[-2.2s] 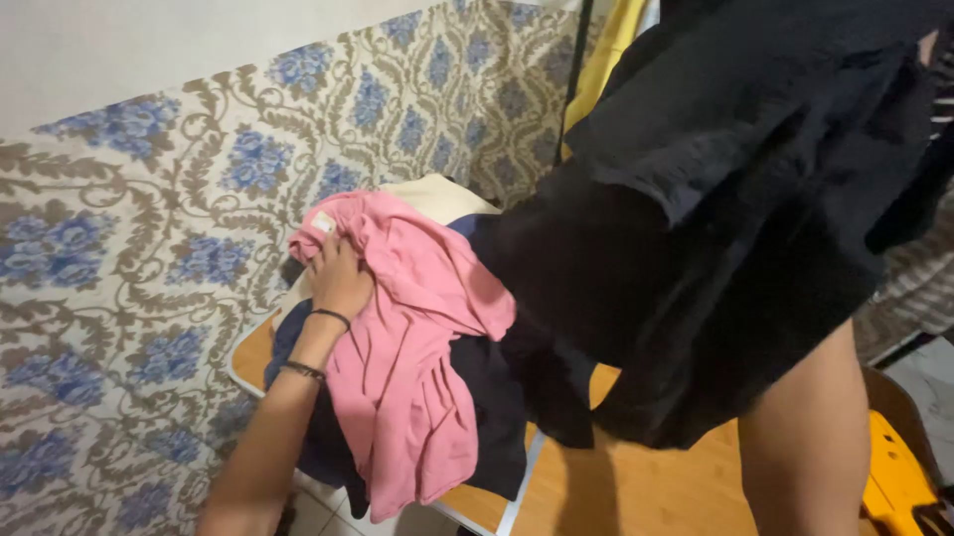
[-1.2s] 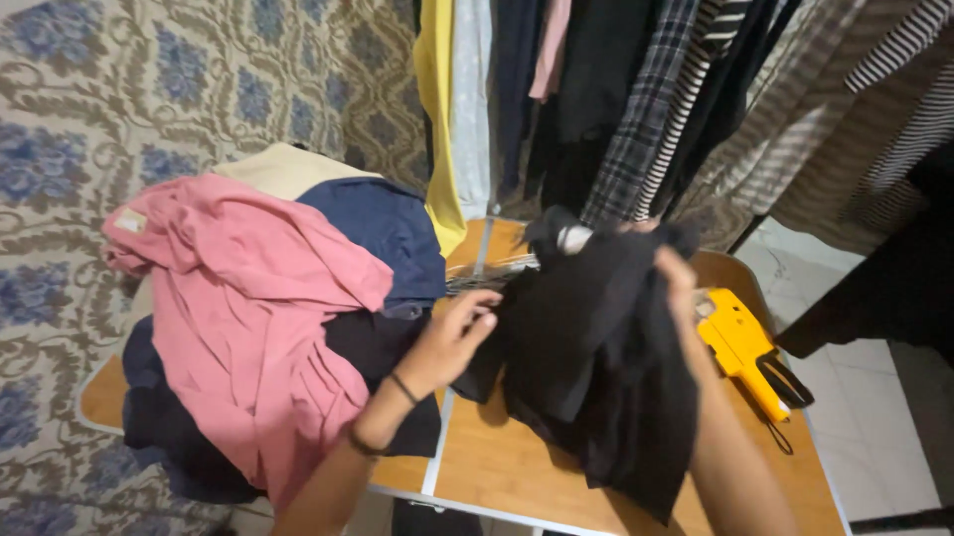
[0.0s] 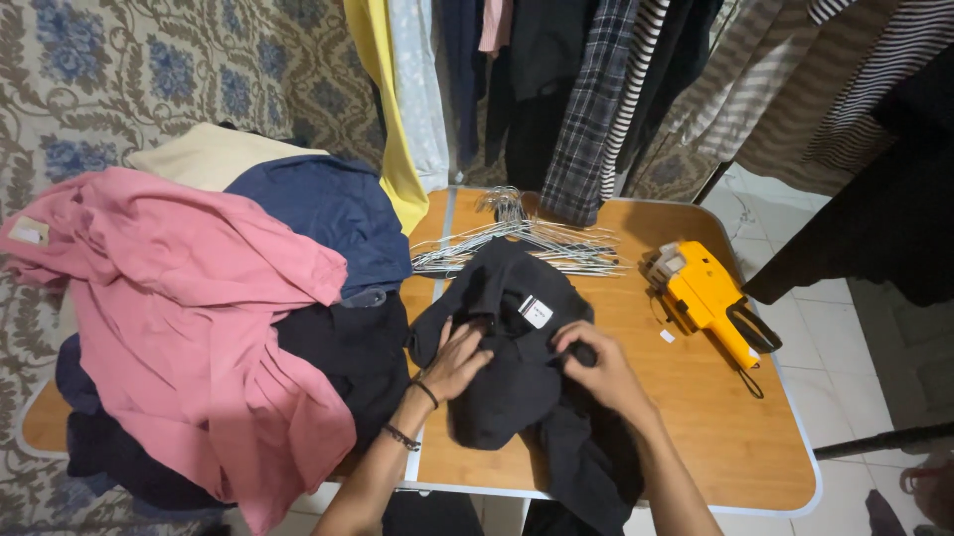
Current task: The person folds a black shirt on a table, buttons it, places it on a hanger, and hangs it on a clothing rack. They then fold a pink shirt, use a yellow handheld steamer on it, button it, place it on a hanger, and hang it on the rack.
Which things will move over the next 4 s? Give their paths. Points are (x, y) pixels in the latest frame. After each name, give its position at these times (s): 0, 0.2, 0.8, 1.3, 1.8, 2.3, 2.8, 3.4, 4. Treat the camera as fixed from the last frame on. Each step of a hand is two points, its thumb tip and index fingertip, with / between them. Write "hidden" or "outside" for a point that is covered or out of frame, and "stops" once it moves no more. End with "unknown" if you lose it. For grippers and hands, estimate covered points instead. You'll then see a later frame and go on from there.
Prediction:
black button-up shirt: (522, 357) (536, 358) (555, 396) (555, 392) (556, 397) (568, 397) (630, 405) (568, 424) (563, 429)
left hand: (488, 348)/(486, 321) (499, 353)/(497, 334) (540, 426)/(532, 390) (546, 513)/(539, 478) (472, 362)/(467, 351) (476, 307)/(464, 292) (362, 237)/(368, 234) (327, 302)/(329, 294) (489, 377)/(478, 323)
right hand: (564, 363)/(564, 350) (588, 337)/(587, 323) (567, 334)/(580, 307) (563, 297)/(563, 282) (584, 367)/(623, 327) (646, 355)/(638, 339) (758, 336)/(763, 318) (696, 366)/(705, 344) (649, 417)/(690, 387)

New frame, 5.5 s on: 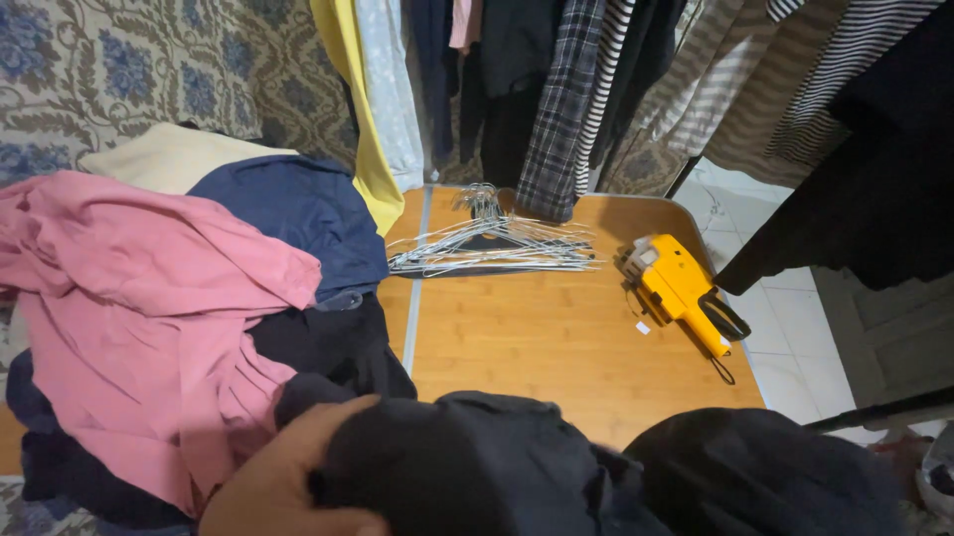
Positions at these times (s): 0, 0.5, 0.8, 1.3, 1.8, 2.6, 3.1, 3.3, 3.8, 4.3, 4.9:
black button-up shirt: (552, 476) (546, 405) (536, 413) (536, 413) (534, 415) (528, 419) (530, 416) (532, 409) stops
left hand: (374, 515)/(402, 414) (437, 359)/(417, 318) (423, 357)/(406, 318) (487, 402)/(458, 392) (469, 461)/(448, 407) (508, 328)/(507, 314) (504, 329)/(503, 322) (508, 330)/(500, 328) (529, 346)/(525, 333) (521, 345)/(517, 342) (521, 340)/(516, 339)

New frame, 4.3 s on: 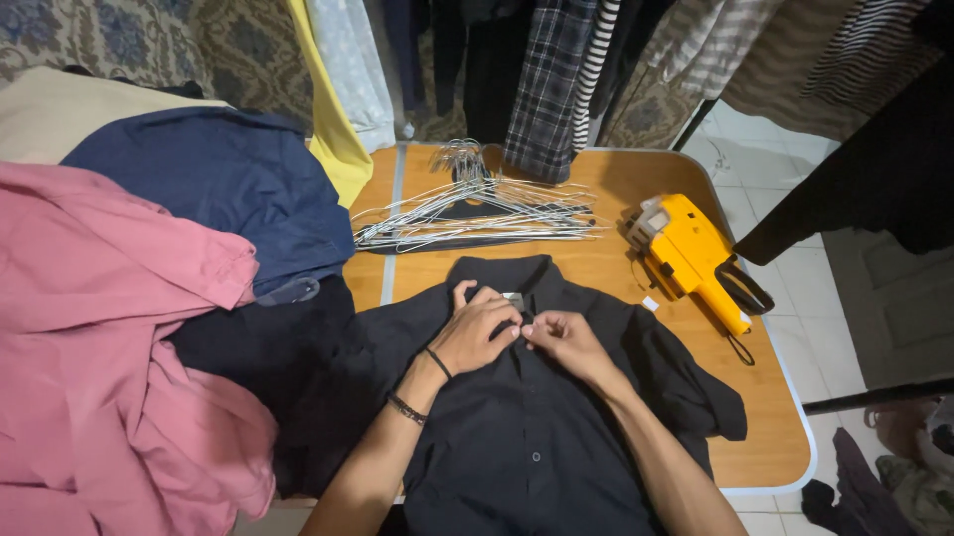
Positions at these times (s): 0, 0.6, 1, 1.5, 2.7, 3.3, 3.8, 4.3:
left hand: (518, 332)/(514, 328) (518, 326)/(513, 325) (520, 329)/(518, 331) (518, 327)/(515, 333) (515, 328)/(511, 333) (487, 333)/(472, 339) (483, 327)/(467, 336) (489, 334)/(481, 327)
right hand: (525, 329)/(529, 341) (528, 330)/(535, 345) (529, 333)/(535, 346) (528, 331)/(537, 337) (534, 329)/(544, 335) (564, 319)/(573, 317) (566, 315)/(575, 318) (547, 323)/(548, 295)

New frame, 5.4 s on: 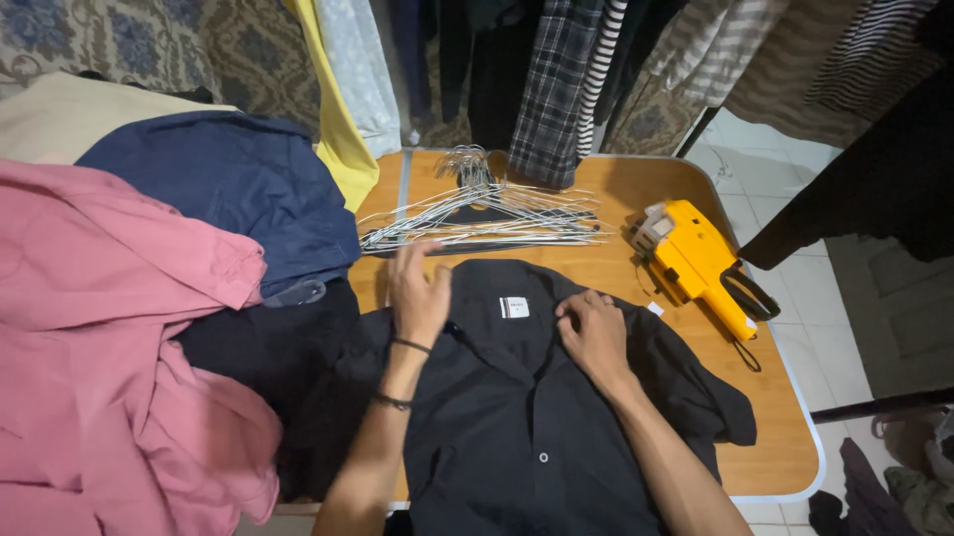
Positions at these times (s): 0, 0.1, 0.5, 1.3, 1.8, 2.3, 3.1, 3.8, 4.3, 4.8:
white wire hanger: hidden hidden hidden (474, 194) (510, 191) (579, 270) (636, 263) (661, 281) (666, 278) (660, 259)
left hand: (449, 268)/(447, 252) (425, 248)/(412, 223) (396, 224)/(372, 200) (384, 221)/(386, 226) (403, 224)/(403, 228) (500, 300)/(504, 294) (552, 353)/(559, 337) (564, 380)/(566, 370) (549, 350)/(551, 318) (462, 300)/(442, 278)
right hand: (566, 318)/(563, 312) (565, 318)/(563, 313) (567, 320)/(564, 315) (566, 320)/(564, 317) (573, 302)/(582, 289) (616, 295)/(634, 245) (613, 298)/(598, 253) (730, 273)/(703, 239) (719, 266)/(701, 247) (729, 245)/(710, 228)

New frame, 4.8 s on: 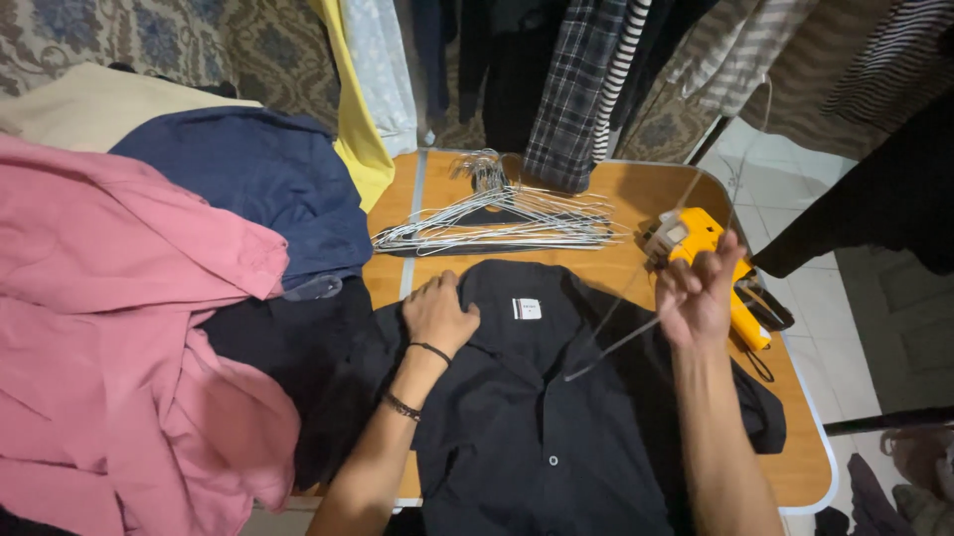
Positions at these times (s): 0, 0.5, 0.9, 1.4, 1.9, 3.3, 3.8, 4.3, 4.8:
black button-up shirt: (547, 409) (539, 403) (535, 401) stops
white wire hanger: (671, 268) (549, 266) (517, 270) (519, 274) (510, 282) (528, 294) (524, 290) (524, 267) (524, 267)
left hand: (471, 304)/(452, 282) (474, 280)/(473, 263) (459, 279)/(460, 260) (451, 272)/(455, 255) (436, 272)/(441, 249) (472, 284)/(471, 256) (466, 331)/(471, 269) (463, 298)/(463, 269) (473, 300)/(481, 273)
right hand: (741, 255)/(723, 238) (590, 212)/(571, 214) (522, 228)/(512, 236) (552, 242)/(537, 247) (514, 247)/(507, 253) (523, 272)/(524, 266) (507, 270)/(527, 245) (546, 270)/(557, 242) (593, 329)/(590, 323)

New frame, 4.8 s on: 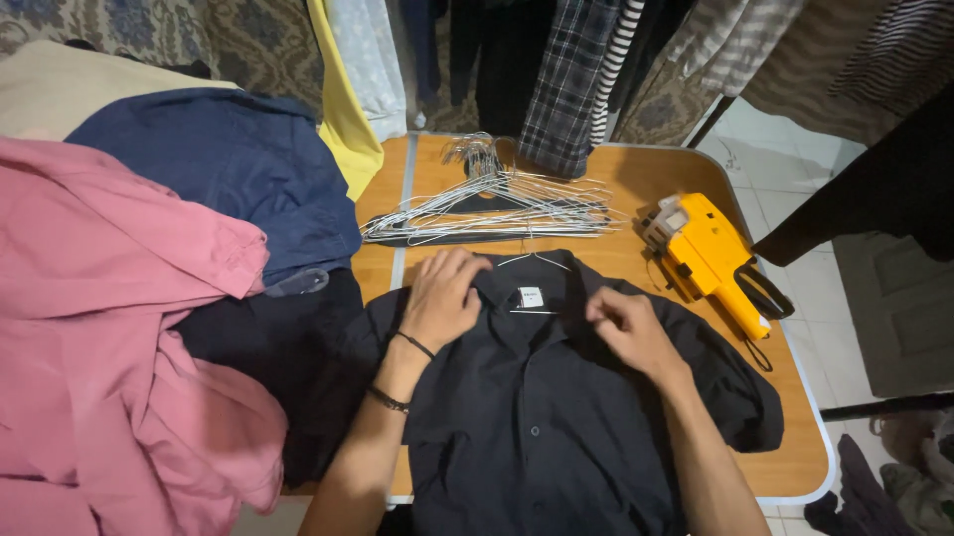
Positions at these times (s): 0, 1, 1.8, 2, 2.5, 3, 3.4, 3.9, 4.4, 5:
left hand: (475, 293)/(483, 266) (521, 317)/(506, 316) (529, 311)/(524, 308) (530, 311)/(526, 306) (531, 312)/(527, 309) (531, 311)/(526, 310) (530, 313)/(528, 310) stops
right hand: (596, 323)/(593, 317) (556, 317)/(556, 305) (542, 319)/(561, 305) (541, 320)/(557, 303) (540, 324)/(559, 301) (547, 323)/(563, 298) (548, 322)/(562, 304) (540, 323)/(555, 305) (538, 322)/(553, 312) (539, 323)/(556, 315)

